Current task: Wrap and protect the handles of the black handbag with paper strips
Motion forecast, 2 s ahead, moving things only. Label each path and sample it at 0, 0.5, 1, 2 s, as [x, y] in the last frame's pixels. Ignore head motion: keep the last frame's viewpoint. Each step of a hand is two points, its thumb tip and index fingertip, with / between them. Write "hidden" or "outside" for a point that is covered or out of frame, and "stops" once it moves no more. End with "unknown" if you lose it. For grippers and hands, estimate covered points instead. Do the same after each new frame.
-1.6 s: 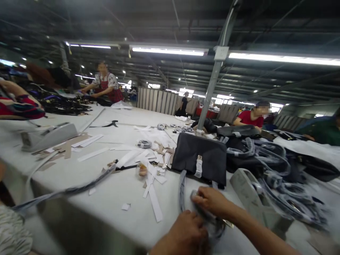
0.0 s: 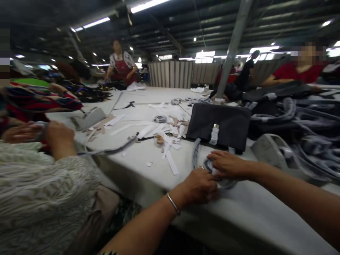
coiled strap in clear plastic wrap: [211, 168] [220, 184] [220, 184] [223, 183]
left hand: [220, 197]/[212, 191] [222, 198]/[217, 179] [214, 197]/[219, 178] [220, 198]/[212, 186]
right hand: [216, 177]/[215, 172] [217, 185]/[212, 181] [222, 199]/[216, 173] [224, 194]/[223, 171]

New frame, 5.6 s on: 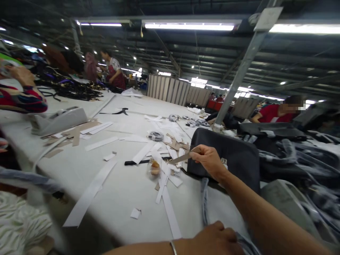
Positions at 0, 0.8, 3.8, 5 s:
coiled strap in clear plastic wrap: [242, 244] [256, 238] [253, 253] [240, 252]
brown paper strip: [182, 158] outside hidden outside
left hand: outside outside/[238, 245] outside outside/[233, 248]
right hand: [190, 152]/[191, 155] outside unknown

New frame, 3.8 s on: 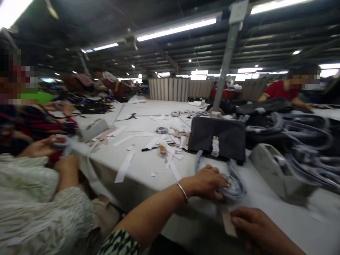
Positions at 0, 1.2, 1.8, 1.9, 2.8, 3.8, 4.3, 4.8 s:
coiled strap in clear plastic wrap: [229, 186] [222, 187] [225, 188] [228, 188] [225, 186] [222, 185] [225, 184] [220, 187]
brown paper strip: hidden [223, 213] [223, 213] [224, 213] hidden [220, 187] [219, 183] [219, 180]
left hand: [225, 203]/[227, 193] [219, 199]/[217, 185] [220, 200]/[223, 189] [221, 201]/[223, 189] [221, 200]/[221, 188] [216, 186]/[220, 184] unknown

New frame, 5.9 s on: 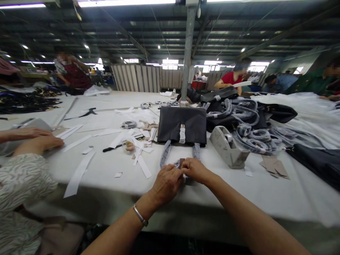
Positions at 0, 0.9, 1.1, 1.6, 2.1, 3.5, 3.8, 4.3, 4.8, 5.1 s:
right hand: [183, 170]/[183, 173] [184, 163]/[183, 164] [185, 164]/[184, 165] [183, 162]/[182, 162] [185, 167]/[185, 168] [187, 180]/[182, 183] [186, 181]/[180, 183] [186, 184]/[179, 185] [187, 188]/[179, 185] [185, 182]/[183, 187]

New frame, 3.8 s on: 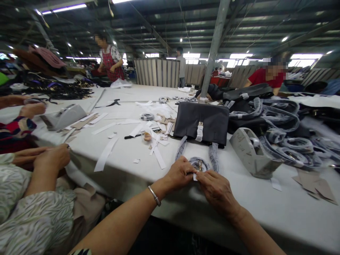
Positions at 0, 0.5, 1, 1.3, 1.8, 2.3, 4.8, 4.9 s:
coiled strap in clear plastic wrap: [198, 166] [199, 168] [199, 167] [199, 167] [199, 166] [206, 156] [212, 167] [211, 165]
left hand: [195, 174]/[198, 177] [194, 177]/[198, 178] [194, 180]/[197, 180] [194, 180]/[197, 177] [196, 179]/[195, 179] [200, 166]/[196, 164] [208, 183]/[207, 174] [207, 179]/[207, 173]
right hand: [202, 179]/[195, 180] [201, 183]/[194, 182] [202, 186]/[193, 182] [200, 181]/[197, 184] [202, 181]/[198, 182] [218, 172]/[217, 169] unknown

